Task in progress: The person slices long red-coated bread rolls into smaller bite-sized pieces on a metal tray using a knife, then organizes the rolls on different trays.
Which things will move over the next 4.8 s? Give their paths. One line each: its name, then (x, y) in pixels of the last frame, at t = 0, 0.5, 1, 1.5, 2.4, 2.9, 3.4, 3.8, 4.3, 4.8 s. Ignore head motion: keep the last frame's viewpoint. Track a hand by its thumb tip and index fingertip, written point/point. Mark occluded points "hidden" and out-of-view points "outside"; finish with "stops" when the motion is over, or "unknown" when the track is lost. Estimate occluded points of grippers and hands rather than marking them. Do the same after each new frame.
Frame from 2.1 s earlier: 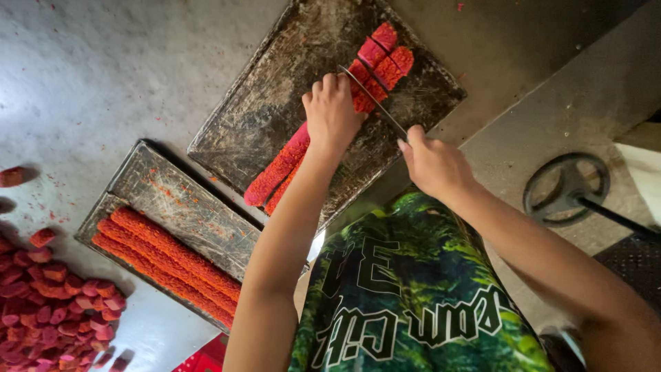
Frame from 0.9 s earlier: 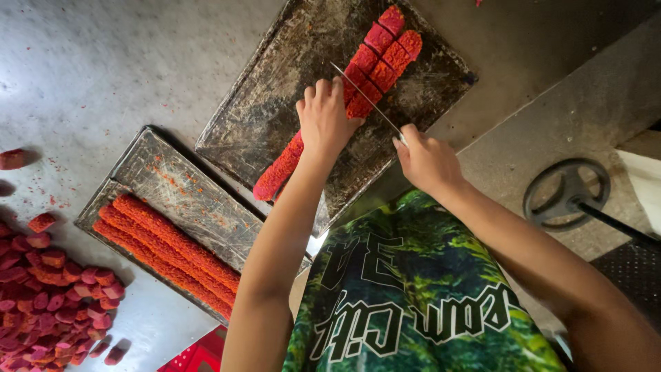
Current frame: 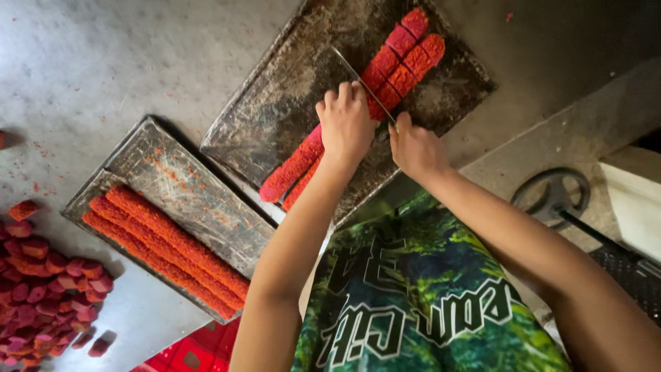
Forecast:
kitchen knife: (372, 94) (368, 112) (374, 131) (359, 105) (361, 143) (360, 129) (359, 115) (355, 155) (344, 138) (341, 118)
pinkish-red crumb-coated bread roll: (347, 109) (335, 115) (331, 117) (344, 109) (331, 115) (346, 114) (344, 120) (334, 122) (338, 108) (338, 115)
orange-red crumb-coated bread roll: (365, 121) (355, 125) (353, 124) (366, 118) (351, 129) (366, 129) (364, 133) (354, 137) (358, 124) (358, 127)
left hand: (373, 122)/(355, 84) (358, 144)/(330, 99) (355, 140)/(332, 97) (365, 136)/(342, 96) (348, 152)/(324, 114) (357, 149)/(337, 116) (361, 157)/(337, 118) (346, 169)/(321, 133) (344, 160)/(319, 124) (351, 162)/(326, 127)
right hand: (391, 128)/(403, 131) (392, 149)/(404, 148) (396, 166)/(409, 164) (385, 144)/(398, 141) (387, 176)/(399, 174) (384, 158)/(397, 154) (381, 148)/(395, 146) (382, 184)/(393, 181) (372, 170)/(384, 163) (367, 146)/(378, 142)

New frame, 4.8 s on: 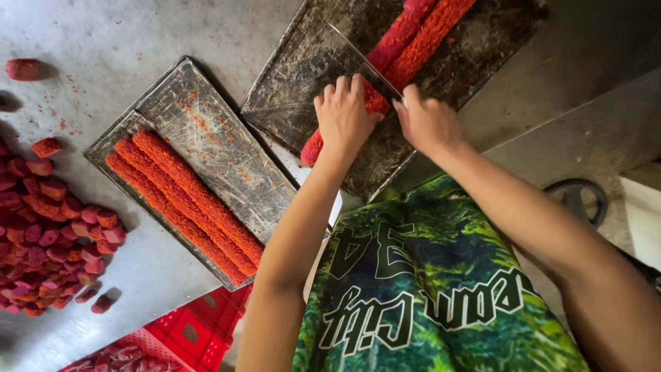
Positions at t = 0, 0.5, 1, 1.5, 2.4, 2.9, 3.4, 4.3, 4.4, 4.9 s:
kitchen knife: (374, 71) (374, 110) (378, 108) (367, 101) (376, 111) (372, 108) (357, 92) (365, 120) (365, 121) (355, 104)
pinkish-red crumb-coated bread roll: (372, 68) (365, 64) (367, 64) (384, 67) (374, 53) (369, 56) (370, 51) (360, 63) (360, 63) (370, 58)
orange-red crumb-coated bread roll: (390, 84) (384, 82) (387, 83) (404, 85) (393, 70) (389, 71) (391, 68) (380, 75) (381, 75) (392, 70)
left hand: (377, 121)/(358, 79) (366, 129)/(341, 86) (366, 129)/(345, 84) (376, 135)/(355, 93) (367, 132)/(340, 87) (364, 132)/(340, 88) (366, 127)/(344, 85) (359, 139)/(332, 100) (359, 140)/(333, 102) (366, 136)/(343, 101)
right hand: (396, 105)/(409, 102) (399, 144)/(410, 139) (406, 143)/(419, 137) (395, 128)/(407, 124) (401, 145)/(412, 139) (399, 140)/(410, 135) (383, 121)/(395, 117) (394, 156)/(403, 149) (393, 155)/(404, 148) (386, 141)/(396, 133)

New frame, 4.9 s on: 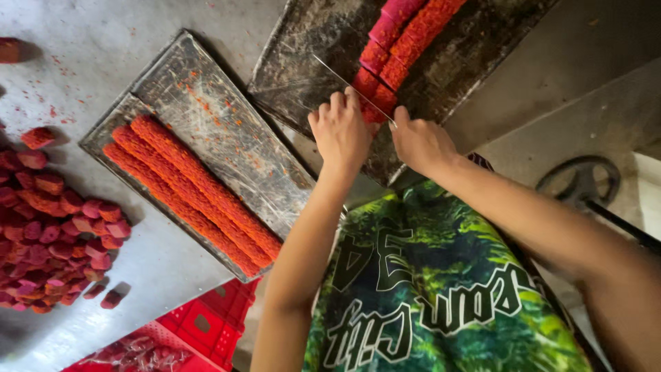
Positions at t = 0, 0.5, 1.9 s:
pinkish-red crumb-coated bread roll: (378, 46) (367, 50) (367, 54)
left hand: (374, 130)/(349, 93) (365, 134)/(331, 91) (365, 128)/(335, 85)
right hand: (395, 135)/(405, 126) (389, 136)/(399, 131) (385, 125)/(396, 120)

